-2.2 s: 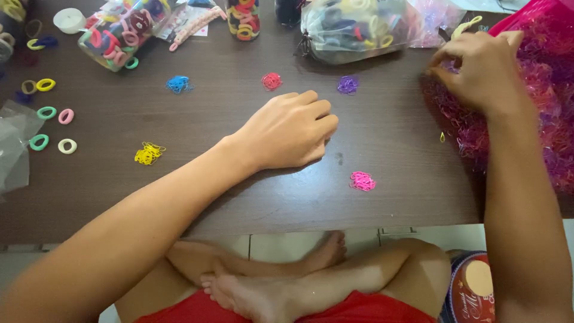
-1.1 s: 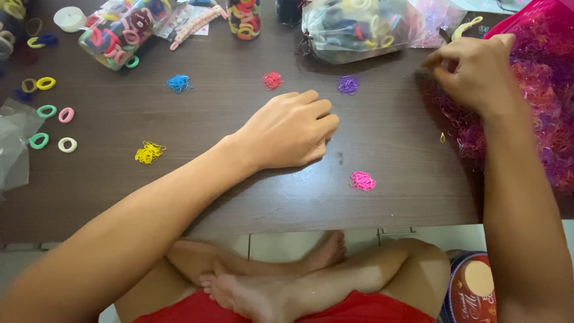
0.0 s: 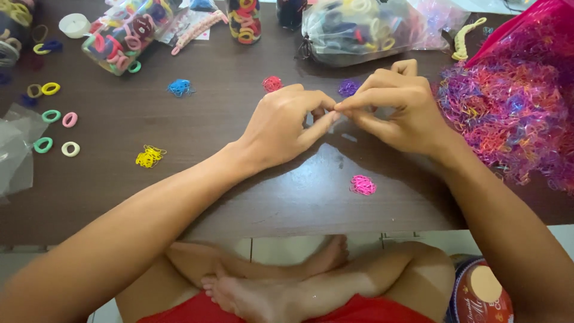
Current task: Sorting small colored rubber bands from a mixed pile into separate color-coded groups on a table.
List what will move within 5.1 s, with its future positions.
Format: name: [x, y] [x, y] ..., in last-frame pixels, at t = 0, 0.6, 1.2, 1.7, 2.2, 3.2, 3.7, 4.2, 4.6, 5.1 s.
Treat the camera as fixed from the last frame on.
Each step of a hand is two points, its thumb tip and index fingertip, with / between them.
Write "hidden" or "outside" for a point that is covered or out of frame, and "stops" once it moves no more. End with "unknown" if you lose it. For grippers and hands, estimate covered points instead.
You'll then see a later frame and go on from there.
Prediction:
yellow rubber band: [335, 109] [273, 66] [149, 140] hidden hidden hidden hidden hidden hidden hidden
left hand: [332, 117]/[333, 111] [264, 69]/[242, 73] [135, 140]/[133, 142] [138, 141]/[138, 143] [140, 138]/[137, 144] [145, 168]/[170, 146] [167, 185]/[171, 164] [313, 172]/[308, 168] [309, 176]/[307, 173] [305, 176]/[305, 174]
right hand: [348, 116]/[339, 112] [395, 74]/[398, 76] [450, 72]/[439, 70] [449, 57]/[447, 56] [471, 25]/[473, 25] [435, 32]/[435, 30] [433, 54]/[448, 49] [430, 103]/[427, 94] [480, 114]/[485, 111] [475, 130]/[487, 127]

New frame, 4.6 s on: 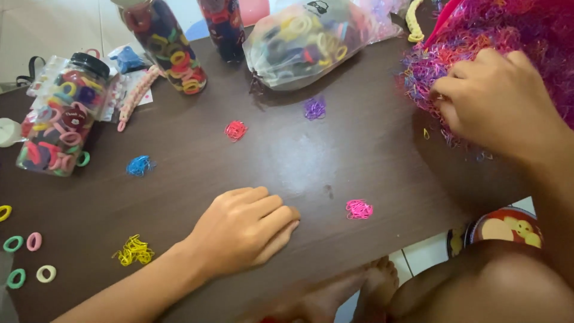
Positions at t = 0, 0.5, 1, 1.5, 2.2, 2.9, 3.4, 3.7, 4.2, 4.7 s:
pink rubber band: hidden hidden hidden hidden hidden [417, 126] [368, 207] hidden hidden hidden
right hand: [447, 94]/[452, 90] [447, 110]/[458, 103] [448, 111]/[461, 106] [438, 99]/[443, 94] [427, 114]/[437, 107] [431, 128]/[435, 125] [382, 207]/[377, 208] [377, 216]/[370, 212] [369, 230]/[345, 198] [356, 197]/[345, 190]

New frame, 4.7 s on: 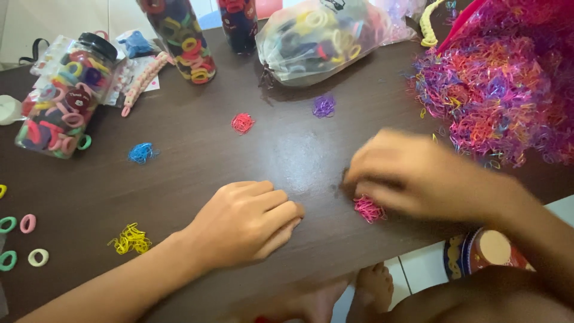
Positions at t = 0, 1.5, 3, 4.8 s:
left hand: [293, 218]/[292, 215] [281, 204]/[280, 200] [154, 157]/[142, 131] [316, 294]/[307, 303]
right hand: [365, 194]/[354, 186] [298, 190]/[296, 194] [365, 119]/[361, 118] [373, 113]/[376, 112]

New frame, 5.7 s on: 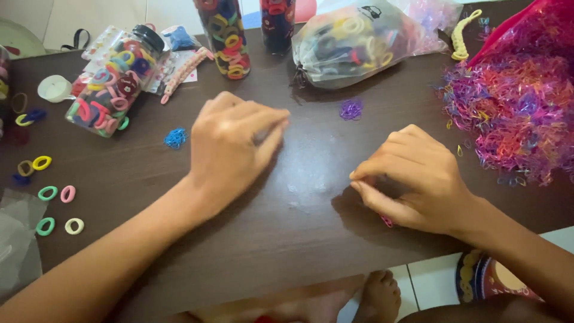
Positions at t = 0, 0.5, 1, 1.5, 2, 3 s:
red rubber band: [289, 120] [270, 114] hidden hidden hidden hidden
left hand: [278, 122]/[282, 116] [262, 114]/[266, 108] [339, 226]/[348, 206] [337, 301]/[348, 298] [184, 250]/[176, 207] [349, 307]/[351, 305]
right hand: [356, 183]/[358, 180] [361, 186]/[360, 184] [437, 94]/[436, 88] [409, 111]/[406, 112] [418, 119]/[415, 120] [454, 82]/[452, 75]

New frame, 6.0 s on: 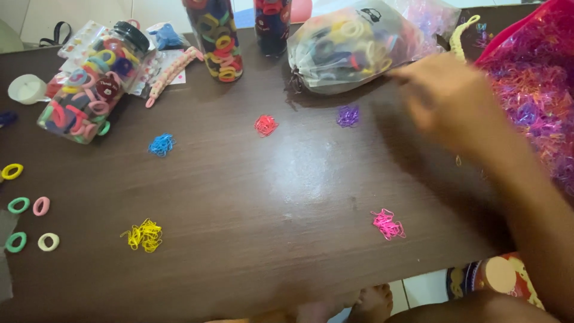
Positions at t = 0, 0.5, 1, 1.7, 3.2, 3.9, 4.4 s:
yellow rubber band: [438, 129] [438, 129] [404, 165] [310, 262] [119, 231] hidden hidden
right hand: [414, 93]/[396, 71] [464, 125]/[453, 118] [446, 131]/[446, 124] [323, 259]/[326, 261] [387, 145]/[387, 145] [399, 130]/[396, 126] [463, 97]/[456, 86]

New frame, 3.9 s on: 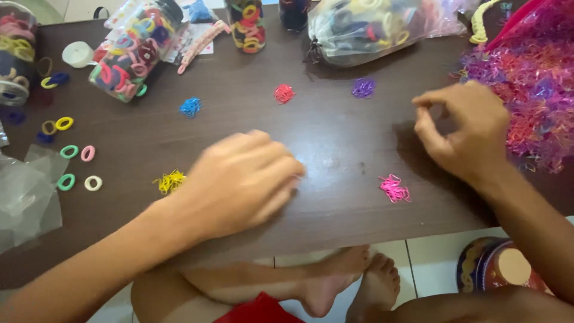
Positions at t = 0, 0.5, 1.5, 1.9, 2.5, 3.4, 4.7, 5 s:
left hand: [293, 180]/[295, 173] [327, 181]/[330, 177] [327, 184]/[330, 181] [325, 186]/[329, 183] [322, 186]/[328, 182] [322, 186]/[328, 182] [324, 186]/[327, 183] [330, 172]/[330, 153]
right hand: [423, 106]/[420, 102] [490, 81]/[484, 69] [469, 86]/[480, 71] [427, 163]/[423, 159] [421, 218]/[378, 174] [437, 102]/[431, 84] [450, 54]/[458, 53] [354, 152]/[350, 152]

